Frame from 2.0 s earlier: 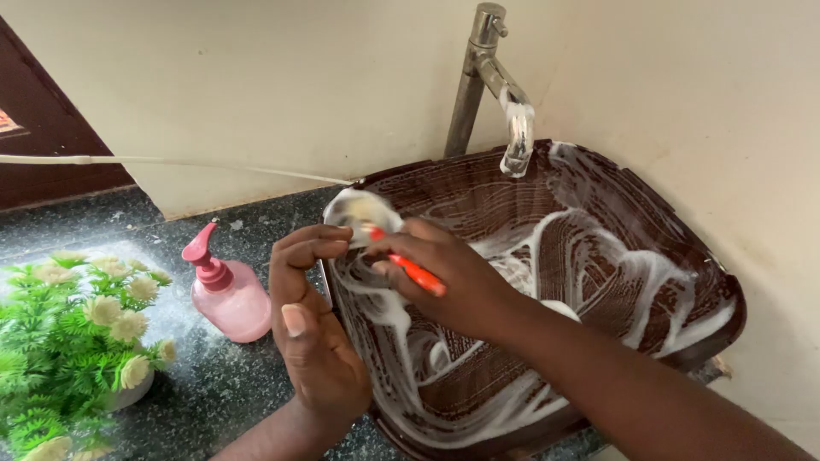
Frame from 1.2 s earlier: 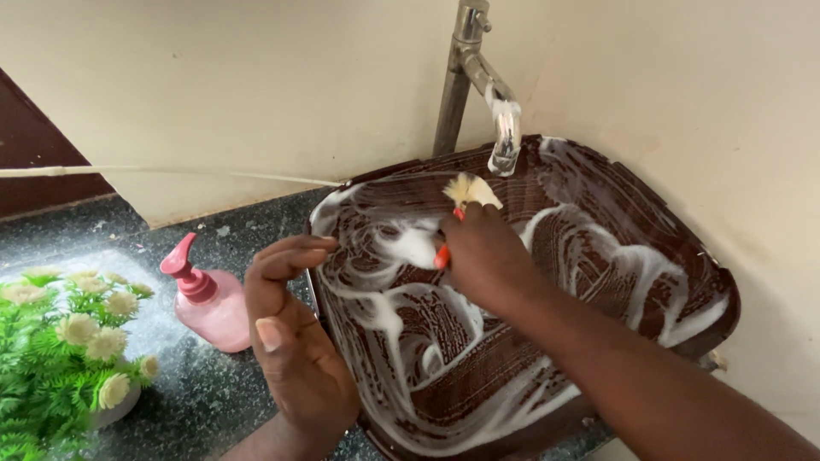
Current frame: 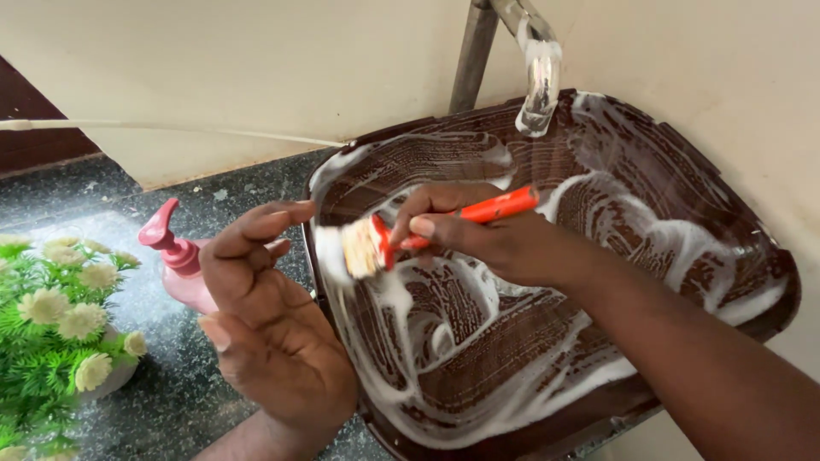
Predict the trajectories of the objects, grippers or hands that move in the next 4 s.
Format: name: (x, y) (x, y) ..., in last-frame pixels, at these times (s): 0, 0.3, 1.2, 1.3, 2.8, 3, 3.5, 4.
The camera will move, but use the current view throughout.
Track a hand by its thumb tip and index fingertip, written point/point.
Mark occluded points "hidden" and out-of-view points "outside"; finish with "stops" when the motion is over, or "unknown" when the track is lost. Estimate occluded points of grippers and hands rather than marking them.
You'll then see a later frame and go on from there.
paintbrush with orange-red handle: (425, 229) (393, 224) (395, 244) (366, 256) (528, 220) (433, 293) (603, 197) (615, 249)
left hand: (200, 324)/(274, 232) (211, 323)/(279, 230) (217, 314)/(301, 244) (215, 321)/(302, 244) (213, 311)/(329, 265) (207, 327)/(325, 263) (217, 306)/(327, 263) (215, 309)/(330, 258)
right hand: (420, 227)/(401, 239) (394, 265)/(376, 243) (386, 276)/(376, 253) (363, 300)/(344, 270) (496, 239)/(509, 244) (431, 323)/(431, 321) (576, 205)/(577, 221) (589, 267)/(599, 278)

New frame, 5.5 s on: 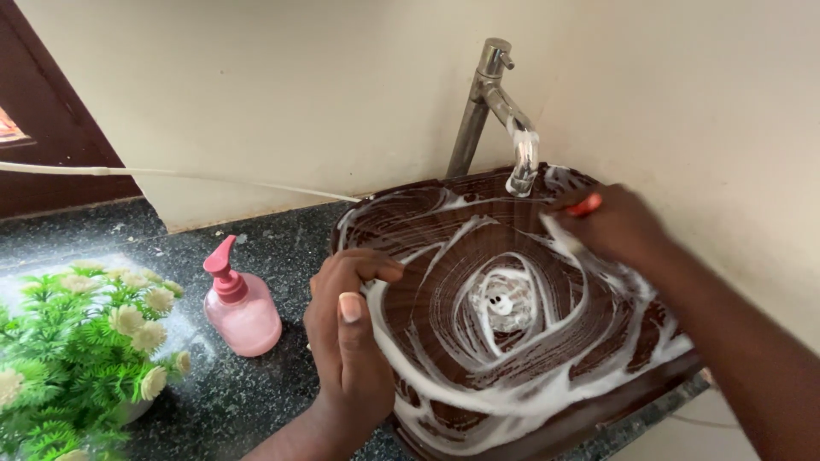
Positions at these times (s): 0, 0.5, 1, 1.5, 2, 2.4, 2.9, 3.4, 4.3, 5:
paintbrush with orange-red handle: (569, 211) (484, 322) (618, 231) (634, 266) (612, 208) (544, 233) (499, 257) (544, 226) (554, 231) (484, 240)
left hand: (344, 298)/(391, 278) (321, 310)/(374, 277) (323, 304)/(371, 276) (327, 302)/(374, 277) (331, 299)/(377, 278) (340, 304)/(383, 279) (338, 301)/(380, 283) (340, 299)/(381, 283) (352, 293)/(386, 284) (349, 299)/(387, 284)
right hand: (560, 218)/(553, 214) (489, 367)/(468, 362) (611, 247)/(606, 236) (619, 272)/(632, 290) (605, 212)/(603, 209) (540, 241)/(527, 234) (491, 271)/(478, 262) (562, 256)/(541, 232) (548, 248)/(547, 243) (480, 255)/(468, 234)

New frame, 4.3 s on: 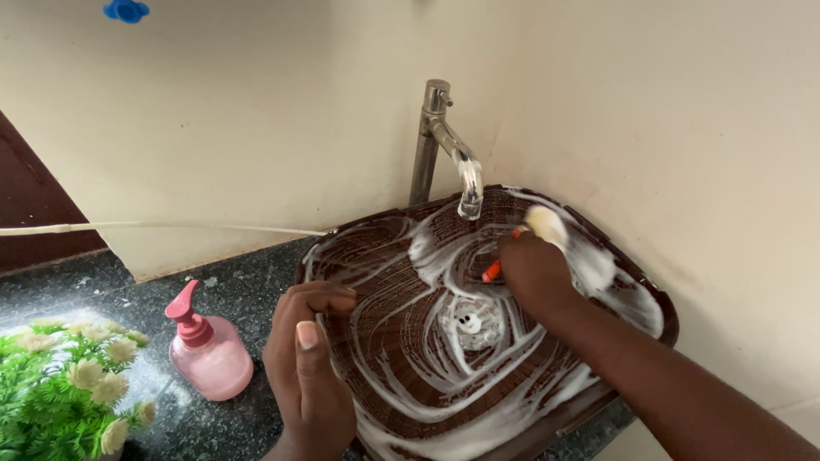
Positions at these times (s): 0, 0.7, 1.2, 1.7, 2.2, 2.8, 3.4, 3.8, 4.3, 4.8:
paintbrush with orange-red handle: (516, 243) (449, 258) (376, 298) (413, 328) (405, 309) (382, 291) (400, 288) (438, 259) (446, 246) (466, 234)
left hand: (300, 321)/(342, 310) (296, 327)/(343, 309) (274, 338)/(339, 306) (266, 352)/(318, 295) (263, 347)/(314, 290) (271, 338)/(319, 294) (281, 336)/(325, 296) (288, 328)/(332, 302) (287, 326)/(330, 306) (295, 328)/(334, 309)
right hand: (512, 261)/(511, 256) (446, 273)/(433, 254) (371, 317)/(348, 299) (412, 350)/(403, 356) (400, 333)/(383, 337) (394, 306)/(384, 293) (411, 311)/(410, 298) (443, 289)/(444, 269) (452, 269)/(441, 235) (470, 258)/(467, 242)

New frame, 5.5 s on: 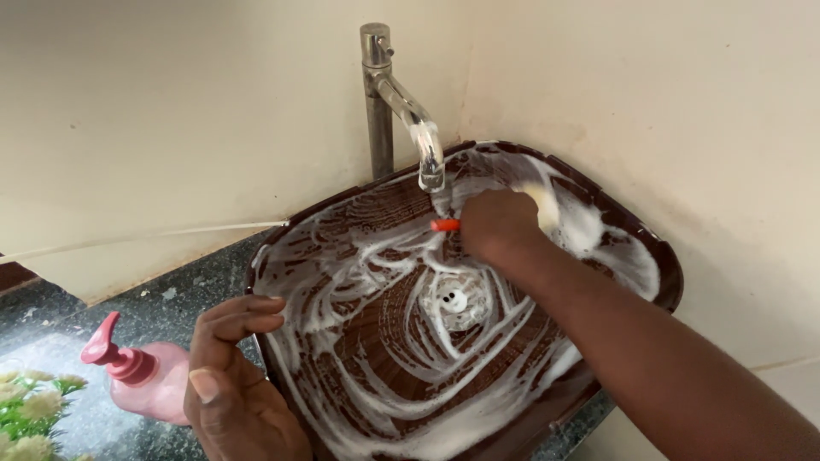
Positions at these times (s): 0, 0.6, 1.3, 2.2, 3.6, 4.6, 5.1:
paintbrush with orange-red handle: (495, 216) (500, 214) (511, 215) (534, 227) (629, 209) (611, 226) (589, 279)
left hand: (186, 375)/(270, 335) (189, 371)/(272, 334) (193, 363)/(273, 335) (194, 363)/(271, 329) (209, 353)/(279, 325) stops
right hand: (474, 240)/(485, 240) (480, 229)/(484, 231) (493, 234)/(499, 231) (513, 232)/(517, 235) (590, 193)/(646, 228) (567, 212)/(622, 236) (549, 259)/(597, 294)

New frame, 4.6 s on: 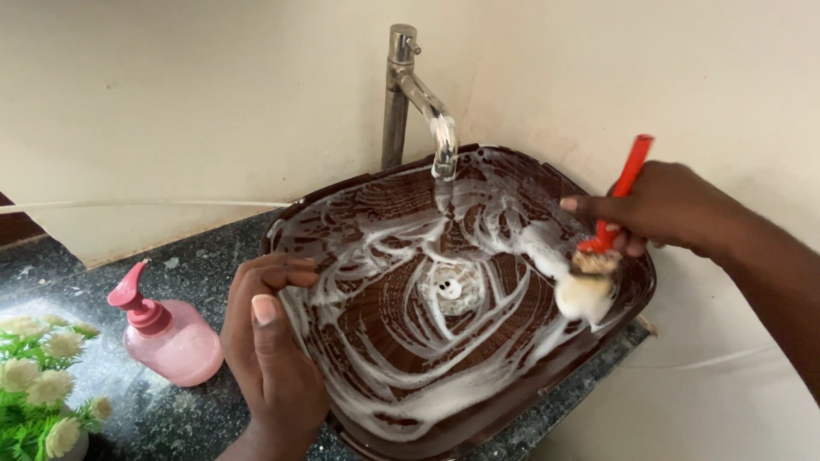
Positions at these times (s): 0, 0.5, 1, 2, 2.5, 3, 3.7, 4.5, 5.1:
paintbrush with orange-red handle: (610, 227) (587, 273) (581, 244) (526, 308) (536, 199) (521, 319) (563, 236) (474, 245) (478, 298)
right hand: (570, 210)/(620, 237) (551, 252)/(593, 288) (562, 225)/(583, 256) (507, 295)/(512, 308) (533, 210)/(529, 197) (522, 342)/(498, 344) (551, 250)/(549, 250) (468, 262)/(462, 248) (456, 315)/(459, 321)

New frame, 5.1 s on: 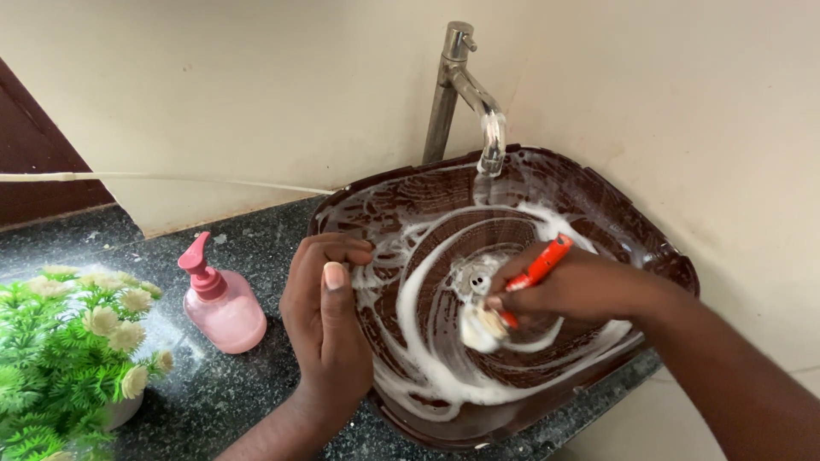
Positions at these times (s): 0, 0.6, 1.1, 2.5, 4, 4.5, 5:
paintbrush with orange-red handle: (515, 289) (542, 238) (603, 283) (466, 235) (507, 324) (463, 302) (466, 319)
left hand: (329, 265)/(362, 264) (331, 267)/(364, 264) (331, 266)/(361, 266) (324, 266)/(364, 264) (320, 266)/(366, 264) (300, 281)/(364, 264) (290, 294)/(359, 265)
right hand: (494, 303)/(494, 310) (534, 235)/(529, 241) (585, 273)/(592, 289) (455, 252)/(444, 243) (501, 331)/(485, 341) (472, 317)/(450, 320) (480, 327)/(456, 327)

